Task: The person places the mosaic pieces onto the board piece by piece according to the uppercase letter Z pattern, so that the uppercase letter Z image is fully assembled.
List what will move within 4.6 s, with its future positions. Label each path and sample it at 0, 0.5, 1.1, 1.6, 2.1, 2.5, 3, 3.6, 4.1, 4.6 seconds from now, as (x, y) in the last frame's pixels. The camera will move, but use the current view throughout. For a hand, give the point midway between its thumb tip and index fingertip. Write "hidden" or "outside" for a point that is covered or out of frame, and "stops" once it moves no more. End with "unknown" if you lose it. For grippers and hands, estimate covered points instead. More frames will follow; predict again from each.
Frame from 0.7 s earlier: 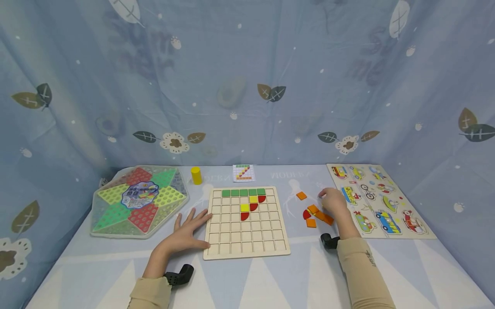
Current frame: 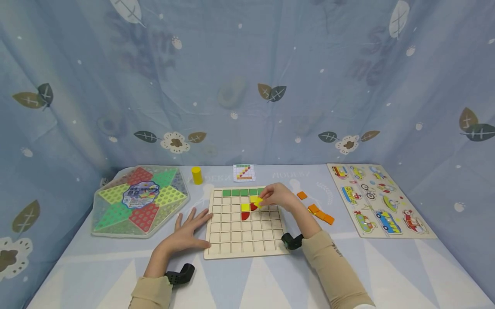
yellow square tile: (258, 202) (235, 215) stops
yellow square tile: hidden hidden hidden hidden (315, 208) (313, 205) (272, 205) (270, 207) (297, 209) (298, 208)
right hand: (258, 203) (232, 214) (240, 211) (288, 210) (313, 212) (307, 206) (270, 203) (265, 203) (294, 208) (298, 211)

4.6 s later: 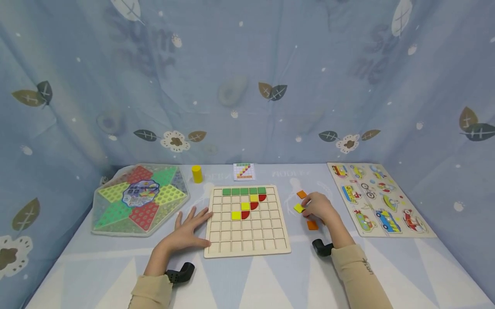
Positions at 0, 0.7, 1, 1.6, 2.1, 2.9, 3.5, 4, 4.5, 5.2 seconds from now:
yellow square tile: (299, 208) (299, 208) (299, 208) (299, 208) (298, 207) (296, 206) (248, 211) (225, 223) stops
red quarter-circle tile: (307, 215) (243, 218) (237, 224) stops
right hand: (299, 210) (242, 215) (237, 221) (236, 222) (270, 201) (293, 206) (247, 210) (223, 222) (223, 222) (281, 192)

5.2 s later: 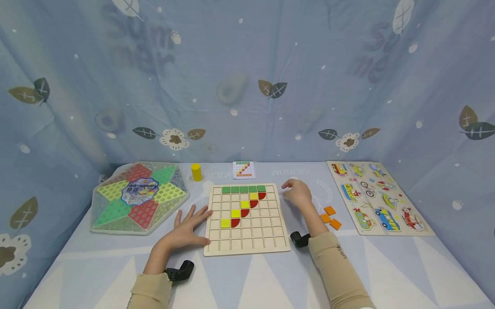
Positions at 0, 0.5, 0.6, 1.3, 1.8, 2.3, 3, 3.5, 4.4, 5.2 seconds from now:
orange square tile: (300, 192) (299, 192) (299, 191) (241, 216) (224, 232) stops
orange square tile: (311, 223) (311, 223) (311, 223) (311, 223) (311, 223) (311, 223) (310, 223) (310, 223) (240, 230) (236, 233)
right hand: (281, 191) (298, 194) (297, 193) (237, 212) (221, 230) (224, 230) (284, 217) (308, 226) (237, 229) (239, 228)

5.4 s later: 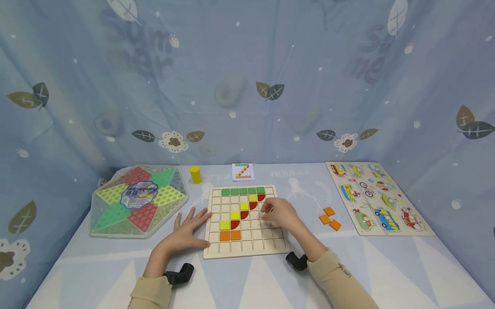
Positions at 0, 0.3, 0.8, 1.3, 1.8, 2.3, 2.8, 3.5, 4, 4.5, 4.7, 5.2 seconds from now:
orange square tile: (329, 211) (329, 211) (315, 209) (303, 206) (276, 206) (246, 231) stops
orange square tile: (324, 219) (319, 218) (310, 218) (301, 217) (301, 217) (301, 217) (301, 217) (295, 213) (291, 211) (260, 227) (259, 233) (256, 234)
right hand: (261, 217) (297, 211) (315, 215) (296, 210) (266, 210) (241, 231) (248, 233) (293, 215) (289, 213) (259, 226) (257, 231) (254, 230)

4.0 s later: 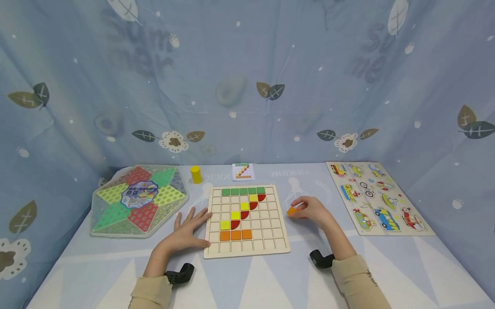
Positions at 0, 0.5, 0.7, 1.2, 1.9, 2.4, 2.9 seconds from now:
orange square tile: (292, 211) (260, 227) (260, 233) stops
right hand: (289, 213) (259, 226) (257, 231) (255, 230) (310, 222) (327, 227) unknown

